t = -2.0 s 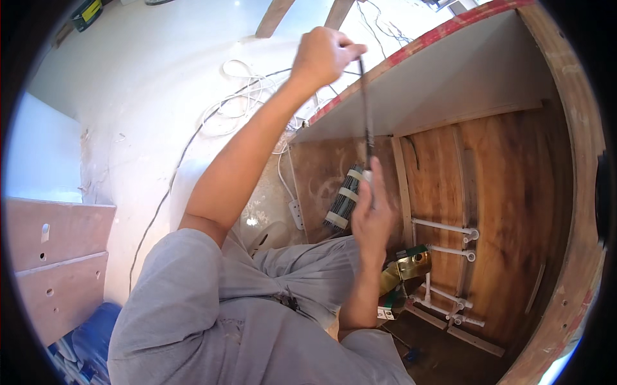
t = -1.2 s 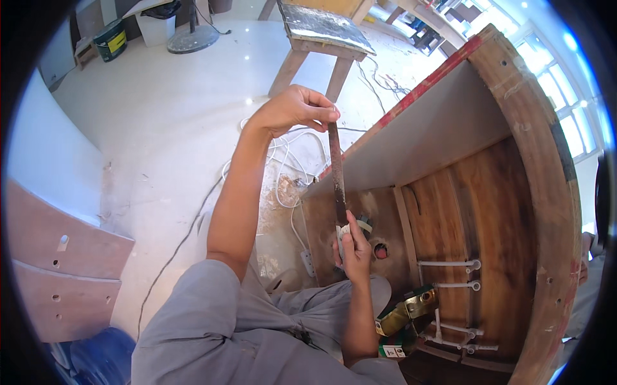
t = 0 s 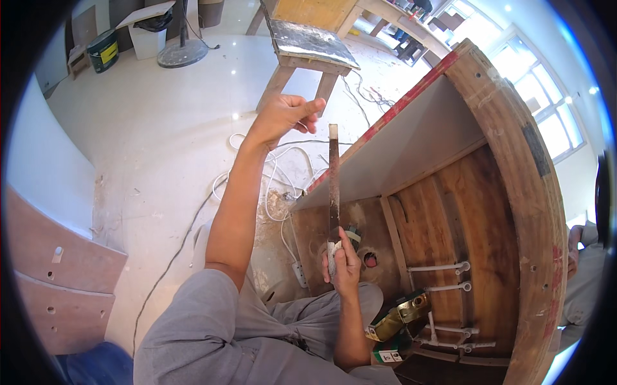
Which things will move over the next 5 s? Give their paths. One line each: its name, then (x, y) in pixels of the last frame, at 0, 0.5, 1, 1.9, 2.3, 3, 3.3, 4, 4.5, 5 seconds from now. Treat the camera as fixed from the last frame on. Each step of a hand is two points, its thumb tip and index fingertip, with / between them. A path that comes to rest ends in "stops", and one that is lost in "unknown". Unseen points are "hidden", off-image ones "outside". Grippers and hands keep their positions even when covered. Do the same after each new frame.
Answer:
flat metal file with white taped handle: (335, 193) (336, 198) (344, 202) (332, 200) (336, 202) (336, 205) (333, 209) (329, 209) (315, 205) (325, 205)
left hand: (323, 105)/(320, 115) (336, 124)/(337, 124) (337, 130)/(342, 127) (321, 91)/(314, 108) (344, 126)/(334, 137) (339, 145)/(339, 140) (343, 142)/(335, 144) (320, 160)/(320, 161) (311, 160)/(311, 161) (316, 157)/(315, 158)
right hand: (339, 248)/(340, 226) (351, 253)/(337, 231) (351, 255)/(335, 238) (338, 255)/(309, 253) (339, 255)/(314, 253) (335, 253)/(315, 249) (331, 253)/(315, 250) (334, 246)/(343, 228) (317, 238)/(323, 221) (324, 241)/(329, 223)

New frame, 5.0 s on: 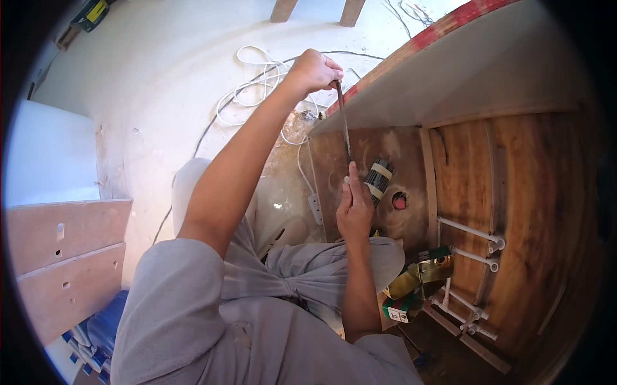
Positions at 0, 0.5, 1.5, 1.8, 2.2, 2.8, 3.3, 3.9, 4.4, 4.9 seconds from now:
flat metal file with white taped handle: (346, 133) (340, 121) (332, 140) (313, 109) (314, 111) (310, 119) (314, 123) (336, 132) (313, 115) (323, 154)
left hand: (337, 70)/(336, 71) (323, 62)/(323, 64) (331, 88)/(330, 86) (320, 62)/(318, 60) (313, 61)/(312, 61) (308, 73)/(307, 70) (314, 76)/(312, 75) (326, 74)/(324, 70) (312, 66)/(311, 65) (318, 96)/(316, 97)
right hand: (342, 180)/(349, 159) (353, 177)/(355, 147) (328, 180)/(332, 165) (317, 151)/(322, 135) (315, 148)/(318, 132) (311, 155)/(314, 141) (316, 159)/(319, 145) (331, 168)/(336, 151) (320, 155)/(325, 137) (327, 186)/(325, 176)

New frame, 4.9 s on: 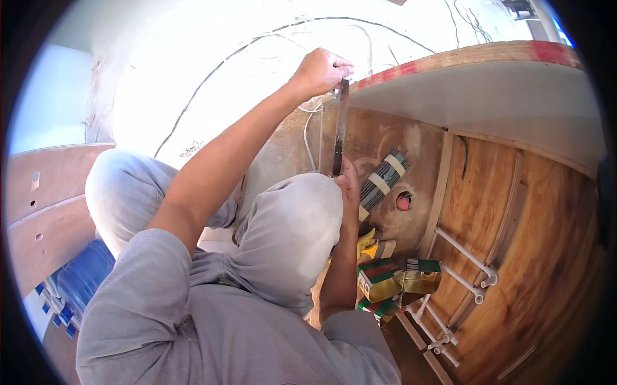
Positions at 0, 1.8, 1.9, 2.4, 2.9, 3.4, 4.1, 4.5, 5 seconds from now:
flat metal file with white taped handle: (340, 133) (380, 120) (349, 91) (358, 90) (355, 118) (332, 100) (339, 122) (333, 104) (331, 94)
left hand: (354, 65)/(349, 66) (392, 42)/(387, 44) (364, 29)/(361, 33) (370, 27)/(366, 29) (362, 54)/(361, 55) (342, 49)/(339, 50) (347, 66)/(344, 64) (343, 55)/(340, 53) (340, 45)/(337, 44)
right hand: (336, 170)/(336, 157) (364, 166)/(367, 145) (351, 143)/(355, 124) (356, 146)/(360, 126) (349, 161)/(351, 144) (334, 145)/(336, 129) (331, 165)/(341, 149) (326, 146)/(332, 130) (324, 132)/(330, 118)

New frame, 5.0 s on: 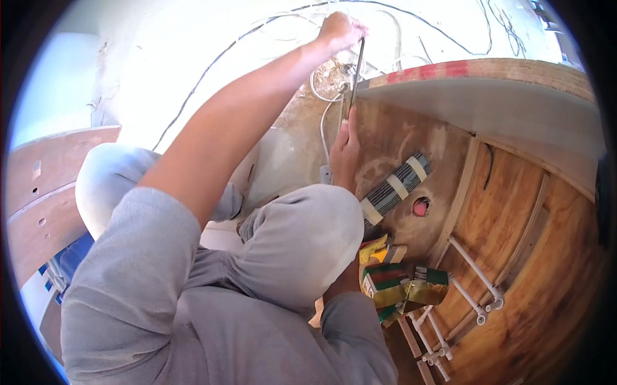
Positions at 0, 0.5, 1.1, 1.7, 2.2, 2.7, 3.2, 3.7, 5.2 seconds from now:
flat metal file with white taped handle: (355, 85) (348, 83) (356, 101) (367, 119) (349, 94) (357, 133) (350, 110) (350, 103) (357, 118)
left hand: (369, 31)/(365, 29) (356, 31)/(356, 30) (365, 47)/(362, 46) (375, 57)/(371, 54) (355, 40)/(353, 40) (368, 71)/(364, 70) (355, 54)/(353, 55) (365, 48)/(361, 48) (365, 57)/(362, 58)
right hand: (344, 126)/(352, 110) (340, 123)/(348, 107) (345, 147)/(352, 130) (354, 164)/(360, 148) (345, 139)/(355, 121) (348, 177)/(355, 160) (350, 151)/(352, 137) (345, 150)/(348, 137) (350, 151)/(352, 140)

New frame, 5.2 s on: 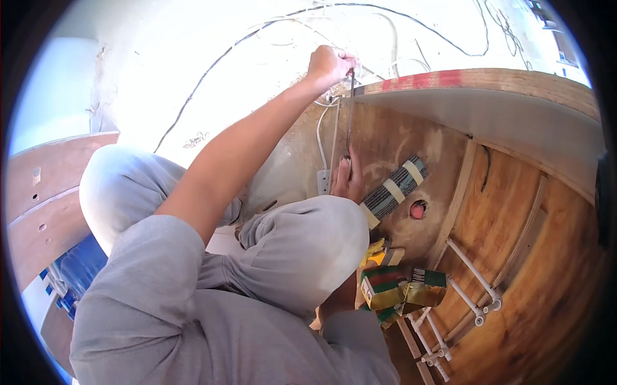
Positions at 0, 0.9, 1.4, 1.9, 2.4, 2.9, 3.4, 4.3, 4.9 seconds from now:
flat metal file with white taped handle: (350, 119) (344, 125) (340, 126) (345, 125) (343, 131) (341, 124) (338, 125) (342, 122) (352, 105)
left hand: (357, 57)/(353, 57) (349, 68)/(347, 69) (349, 71)/(346, 71) (355, 67)/(351, 65) (352, 74)/(349, 73) (348, 61)/(340, 61) (345, 72)/(343, 69) (352, 69)/(348, 68) (353, 54)/(350, 53)
right hand: (344, 154)/(346, 141) (332, 171)/(346, 154) (327, 172)/(338, 157) (331, 169)/(341, 153) (328, 170)/(339, 155) (330, 169)/(340, 153) (327, 165)/(338, 150) (327, 158)/(339, 144) (330, 141)/(340, 127)

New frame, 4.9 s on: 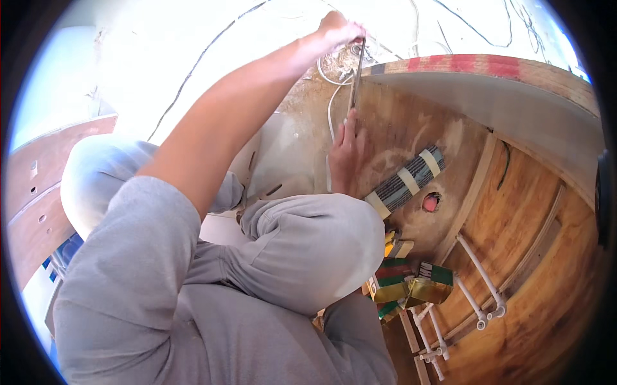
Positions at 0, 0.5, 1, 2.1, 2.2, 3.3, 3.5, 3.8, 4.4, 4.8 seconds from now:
flat metal file with white taped handle: (358, 83) (336, 77) (349, 71) (366, 56) (371, 58) (368, 69) (371, 51) (366, 54) (364, 60) (357, 68)
left hand: (358, 29)/(354, 28) (343, 28)/(339, 28) (353, 18)/(348, 20) (344, 85)/(349, 90) (346, 84)/(351, 90) (346, 95)/(348, 97) (349, 87)/(350, 87) (347, 89)/(347, 93) (346, 92)/(347, 95) (344, 93)/(344, 100)
right hand: (334, 122)/(345, 106) (327, 122)/(336, 105) (333, 116)/(345, 99) (377, 9)/(377, 16) (380, 10)/(383, 18) (380, 18)/(376, 23) (388, 11)/(380, 11) (384, 15)/(379, 16) (376, 14)/(373, 17) (376, 19)/(374, 19)

